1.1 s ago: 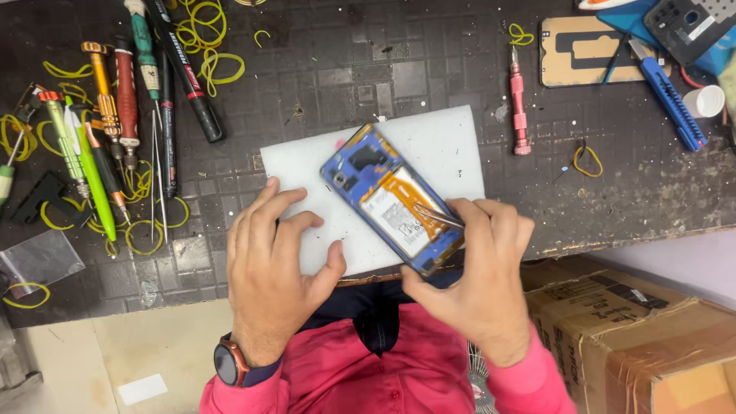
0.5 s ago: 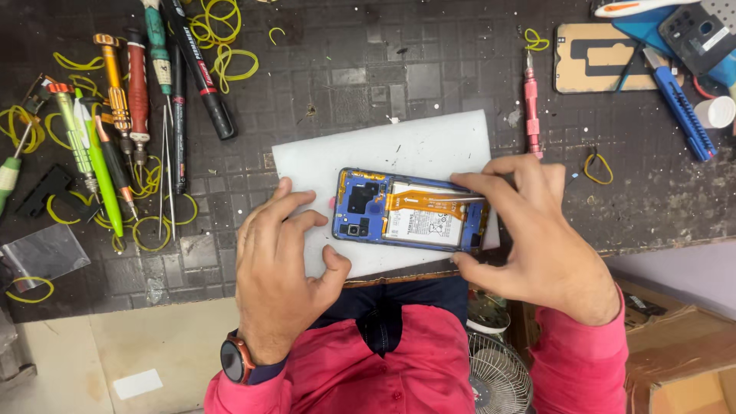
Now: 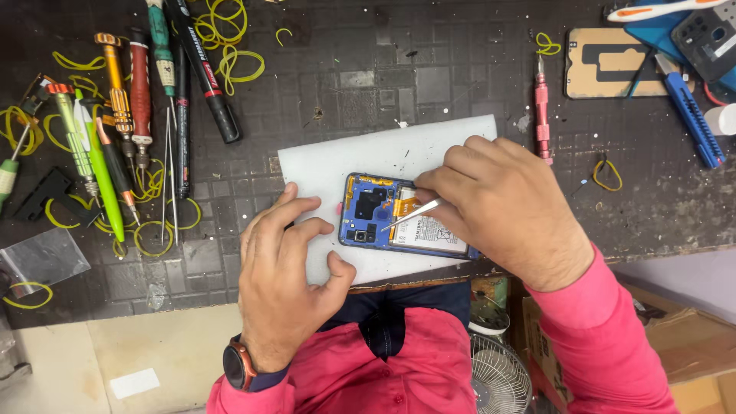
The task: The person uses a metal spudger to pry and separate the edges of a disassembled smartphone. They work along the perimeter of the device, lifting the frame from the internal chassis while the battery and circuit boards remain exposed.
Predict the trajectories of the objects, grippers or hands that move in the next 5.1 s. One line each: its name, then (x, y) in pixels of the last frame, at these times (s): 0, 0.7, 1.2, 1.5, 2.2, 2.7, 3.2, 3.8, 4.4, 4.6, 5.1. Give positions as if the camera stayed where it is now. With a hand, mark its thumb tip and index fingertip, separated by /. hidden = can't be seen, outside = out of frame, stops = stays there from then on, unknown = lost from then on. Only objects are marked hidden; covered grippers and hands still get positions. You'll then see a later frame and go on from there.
metal tweezers (spudger): (428, 207) (406, 204) (407, 182) (406, 174) (389, 149) (646, 248) (632, 237) (614, 222) (615, 221) (605, 214) (531, 186)
left hand: (330, 251)/(322, 228) (331, 249)/(321, 225) (330, 254)/(337, 205) (329, 255)/(340, 211) (326, 256)/(339, 213) (324, 254)/(338, 209) (327, 258)/(338, 209) (360, 262)/(331, 200) (349, 249)/(317, 187) (372, 231)/(350, 159) (365, 258)/(366, 167)
right hand: (428, 212)/(424, 187) (426, 204)/(436, 191) (420, 188)/(427, 170) (418, 178)/(420, 163) (400, 161)/(405, 140) (678, 230)/(644, 250) (652, 261)/(638, 256) (588, 221)/(606, 224) (572, 242)/(591, 242) (544, 229)/(550, 221) (498, 186)/(505, 181)

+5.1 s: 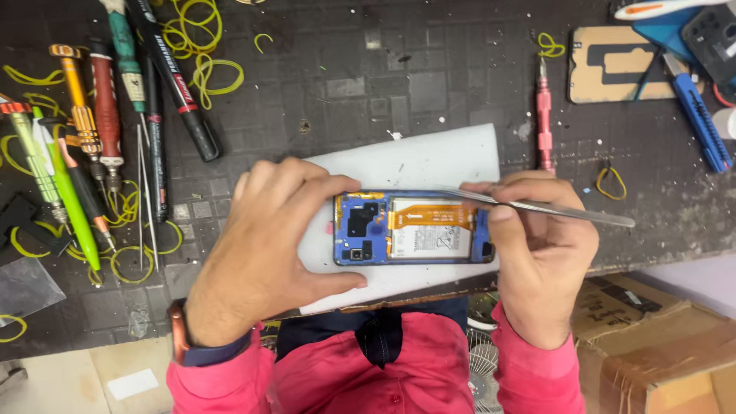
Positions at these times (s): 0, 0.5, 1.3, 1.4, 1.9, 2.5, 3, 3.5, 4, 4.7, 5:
metal tweezers (spudger): (535, 207) (502, 213) (488, 213) (497, 208) (493, 209) (481, 219) (476, 219) (546, 207) (535, 212) (422, 198) (415, 195)
right hand: (498, 205)/(506, 201) (474, 207)/(496, 200) (455, 209)/(474, 208) (463, 206)/(482, 203) (457, 202)/(475, 212) (445, 205)/(467, 213) (435, 207)/(456, 212) (505, 184)/(519, 174) (505, 204)/(514, 178) (446, 207)/(436, 198) (432, 199)/(422, 194)

